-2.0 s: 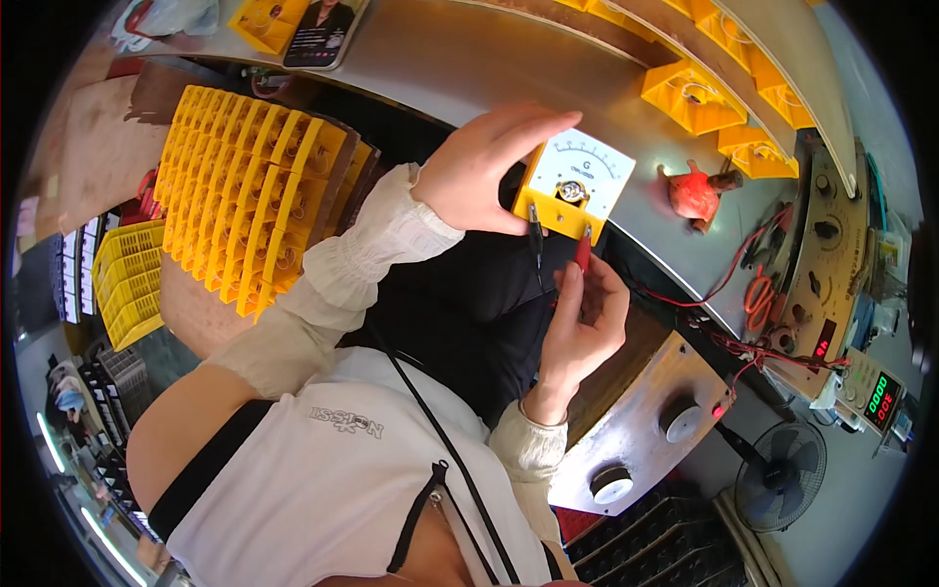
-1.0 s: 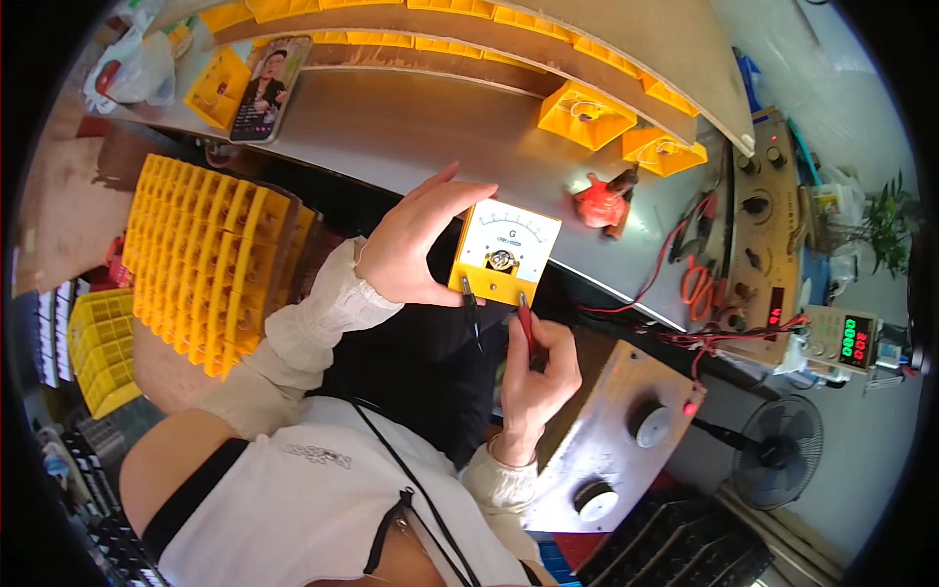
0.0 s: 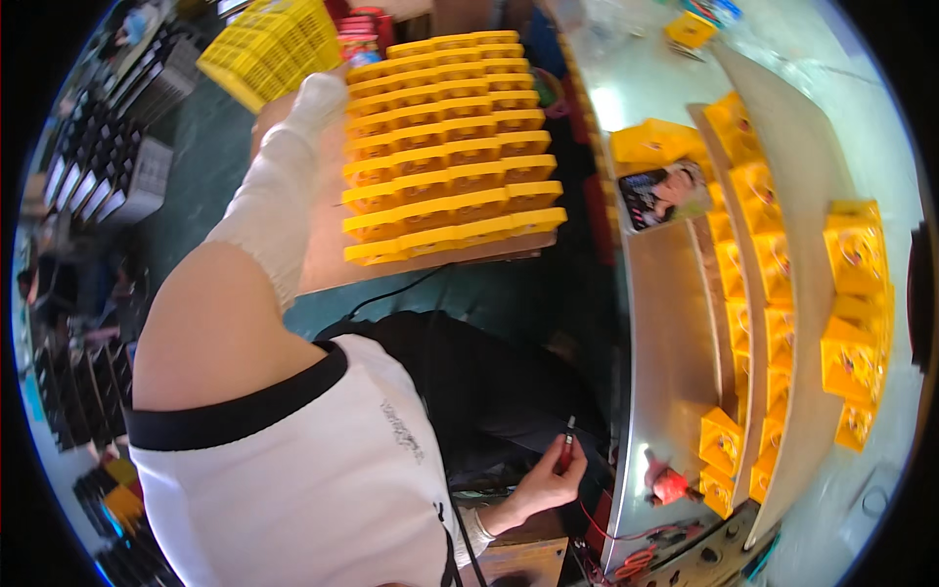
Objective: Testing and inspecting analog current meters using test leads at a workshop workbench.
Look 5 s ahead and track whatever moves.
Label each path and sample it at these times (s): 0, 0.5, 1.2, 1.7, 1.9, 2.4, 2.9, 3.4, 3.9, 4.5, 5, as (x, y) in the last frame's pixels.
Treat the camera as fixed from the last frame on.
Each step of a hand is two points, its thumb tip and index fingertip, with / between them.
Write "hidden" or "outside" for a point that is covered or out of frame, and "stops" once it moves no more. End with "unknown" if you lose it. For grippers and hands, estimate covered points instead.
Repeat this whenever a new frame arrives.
yellow analog meter: (851, 364) (851, 364) (809, 423) (646, 433) (645, 434) (643, 435) (642, 435) (643, 433) (635, 420) (535, 145) hidden
red alligator clip test lead: (565, 453) (573, 442) (532, 508) (586, 477) (592, 461) (605, 480) (608, 471) (607, 469) (585, 468) (566, 407) (566, 474)
black alligator clip test lead: (569, 434) (579, 425) (540, 493) (601, 459) (605, 443) (602, 447) (600, 446) (601, 446) (593, 441) (569, 381) (571, 408)
left hand: (352, 51)/(332, 57) (664, 76)/(685, 33) (771, 429)/(844, 396) (607, 433)/(679, 404) (602, 428)/(677, 405) (598, 425)/(676, 410) (597, 427)/(675, 408) (597, 427)/(674, 406) (610, 415)/(665, 391) (521, 183)/(500, 108) (339, 63)/(314, 64)
right hand: (561, 440)/(571, 440) (571, 432)/(585, 432) (532, 494)/(543, 499) (591, 456)/(592, 469) (593, 441)/(597, 455) (600, 476)/(602, 485) (606, 465)/(608, 473) (602, 463)/(604, 471) (589, 441)/(591, 445) (560, 385)/(572, 388) (566, 460)/(569, 463)

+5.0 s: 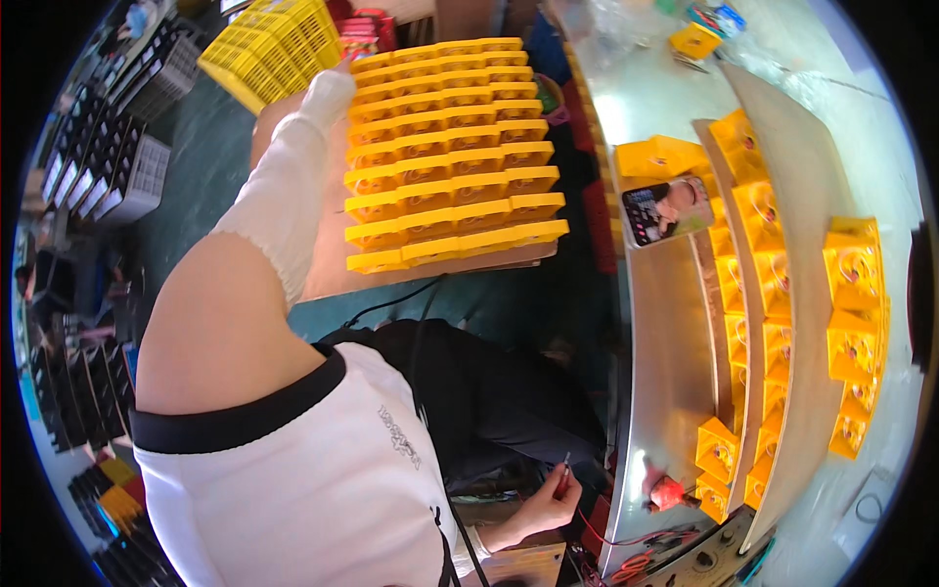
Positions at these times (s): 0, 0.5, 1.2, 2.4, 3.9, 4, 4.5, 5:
yellow analog meter: hidden (845, 250) (825, 283) (638, 420) (632, 415) (628, 417) (599, 169) (316, 256)
red alligator clip test lead: (563, 481) (567, 455) hidden (595, 453) (610, 464) (606, 464) (568, 466) (588, 472)
black alligator clip test lead: (570, 417) (571, 438) hidden (605, 434) (599, 440) (599, 437) (573, 439) (594, 457)
left hand: (341, 65)/(316, 65) (600, 9)/outside (819, 362)/(872, 343) (602, 421)/(678, 396) (595, 421)/(671, 395) (600, 417)/(676, 395) (578, 240)/(610, 157) (300, 251)/(306, 231)
right hand: (563, 467)/(566, 470) (567, 440)/(578, 444) (523, 491)/(529, 494) (596, 432)/(600, 447) (608, 458)/(608, 467) (603, 467)/(603, 475) (566, 443)/(578, 446) (587, 458)/(593, 460)

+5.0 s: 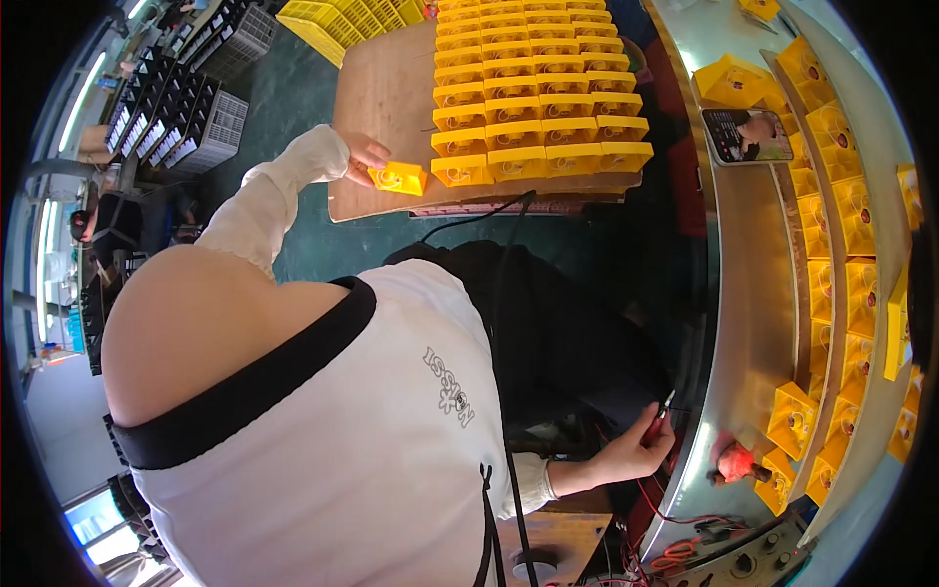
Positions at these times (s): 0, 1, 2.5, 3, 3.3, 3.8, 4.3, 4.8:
yellow analog meter: (898, 323) (868, 421) (720, 400) (720, 400) (719, 400) (588, 481) (451, 555) (451, 555)
red alligator clip test lead: (656, 426) (602, 450) (674, 440) (676, 439) (673, 439) hidden hidden hidden
black alligator clip test lead: (665, 408) (613, 436) (675, 409) (677, 408) (676, 409) hidden hidden hidden
right hand: (658, 407)/(663, 413) (612, 433)/(617, 441) (673, 435)/(669, 449) (677, 432)/(672, 443) (675, 431)/(671, 441) (566, 464)/(575, 512) (460, 542)/(434, 566) (460, 541)/(433, 564)

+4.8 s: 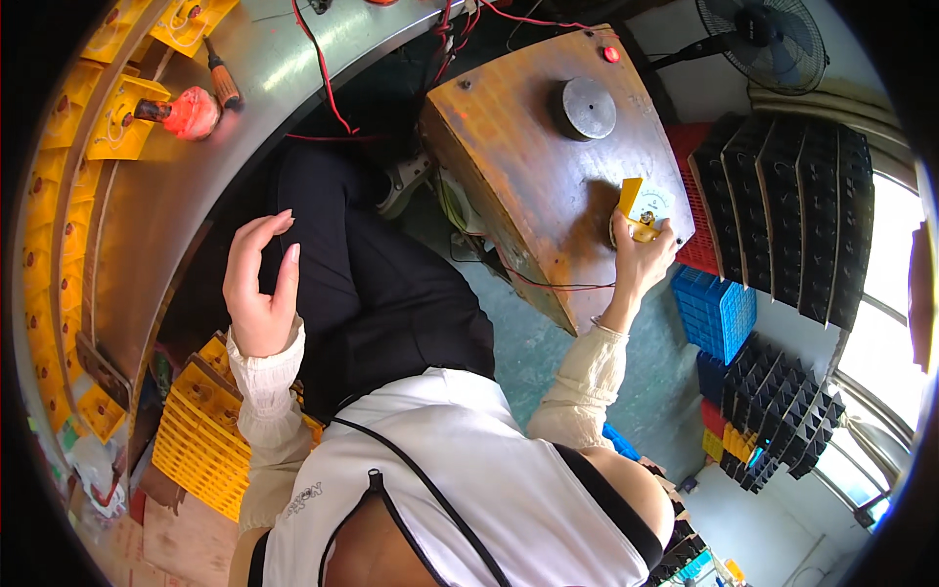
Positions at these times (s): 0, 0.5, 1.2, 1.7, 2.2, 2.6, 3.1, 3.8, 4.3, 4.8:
yellow analog meter: (643, 210) (645, 209) (642, 175) (491, 172) (210, 227) (186, 251) (188, 249) (163, 307) (322, 518) hidden
red alligator clip test lead: hidden hidden hidden hidden hidden (256, 231) (255, 236) (259, 270) (251, 236) (300, 234)
black alligator clip test lead: hidden hidden hidden hidden hidden (231, 297) (228, 297) (241, 274) (238, 245) (280, 246)
left hand: (291, 247)/(287, 217) (304, 252)/(301, 217) (308, 262)/(298, 227) (273, 276)/(253, 255) (257, 266)/(163, 251) (231, 281)/(137, 264) (228, 283)/(138, 265) (202, 304)/(129, 336) (314, 535)/(320, 525) (238, 501)/(232, 500)
right hand: (616, 215)/(667, 222) (617, 214)/(667, 224) (614, 183)/(651, 185) (543, 65)/(581, 54) (245, 251)/(233, 180) (261, 249)/(261, 218) (258, 254)/(261, 231) (246, 289)/(243, 266) (240, 258)/(246, 232) (283, 248)/(283, 234)

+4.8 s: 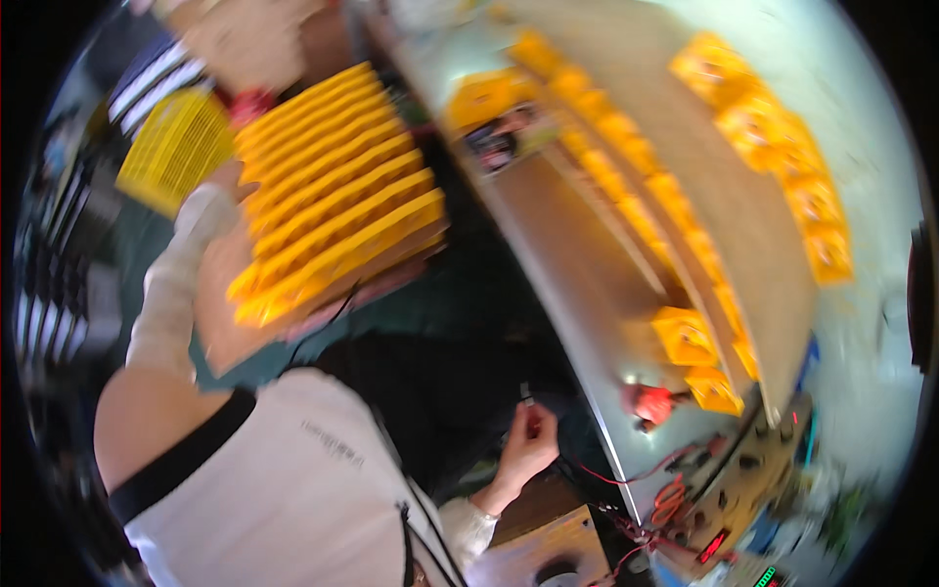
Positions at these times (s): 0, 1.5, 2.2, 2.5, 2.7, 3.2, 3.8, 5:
yellow analog meter: (713, 69) (607, 300) (587, 358) (590, 361) (587, 365) (588, 367) (583, 362) (512, 566)
red alligator clip test lead: (531, 421) (536, 461) (541, 403) (550, 405) (550, 411) (542, 415) (571, 413) hidden
black alligator clip test lead: (527, 399) (537, 443) (548, 383) (555, 386) (552, 390) (547, 393) (543, 389) hidden
left hand: (282, 169)/(282, 154) (575, 327)/(636, 232) (548, 371)/(611, 305) (552, 377)/(611, 310) (554, 380)/(613, 315) (549, 378)/(613, 316) (539, 372)/(609, 316) (498, 483)/(542, 489)
right hand: (526, 404)/(534, 404) (532, 441)/(541, 447) (536, 381)/(546, 396) (547, 376)/(551, 394) (545, 385)/(549, 402) (540, 394)/(555, 405) (561, 410)/(568, 423) (496, 553)/(510, 585)

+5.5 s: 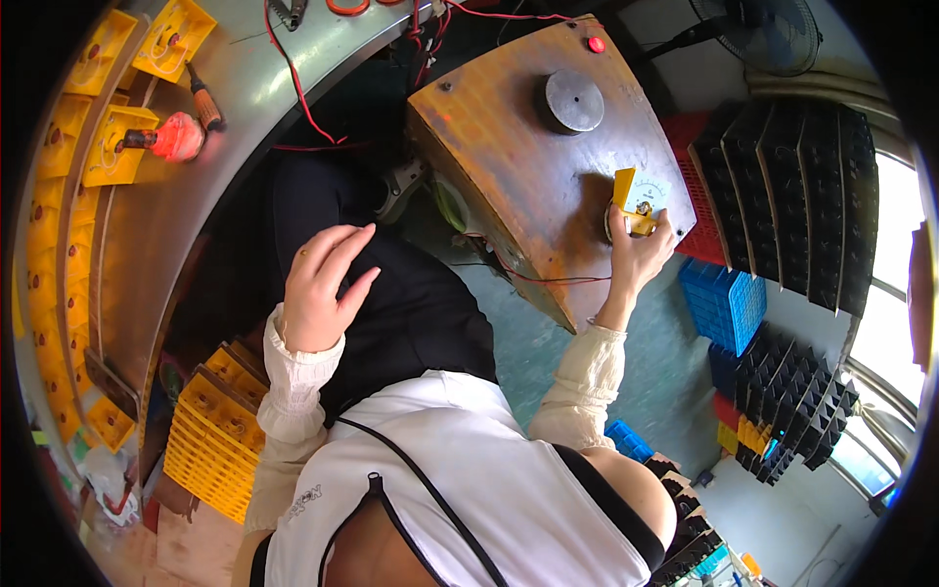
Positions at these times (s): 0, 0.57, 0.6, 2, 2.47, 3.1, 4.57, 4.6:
yellow analog meter: (640, 201) (640, 199) (640, 198) (194, 255) (180, 267) (173, 269) hidden hidden
red alligator clip test lead: hidden hidden hidden (247, 260) (245, 244) (252, 235) hidden hidden
left hand: (367, 270)/(370, 229) (370, 278)/(356, 279) (371, 278)/(355, 281) (234, 284)/(146, 267) (224, 297)/(137, 279) (213, 292)/(135, 285) (165, 499)/(151, 515) (132, 490)/(116, 507)
right hand: (614, 209)/(666, 213) (614, 204)/(666, 216) (614, 204)/(666, 216) (232, 287)/(214, 211) (254, 259)/(252, 239) (251, 247)/(255, 238) (281, 249)/(281, 233) (277, 251)/(275, 236)

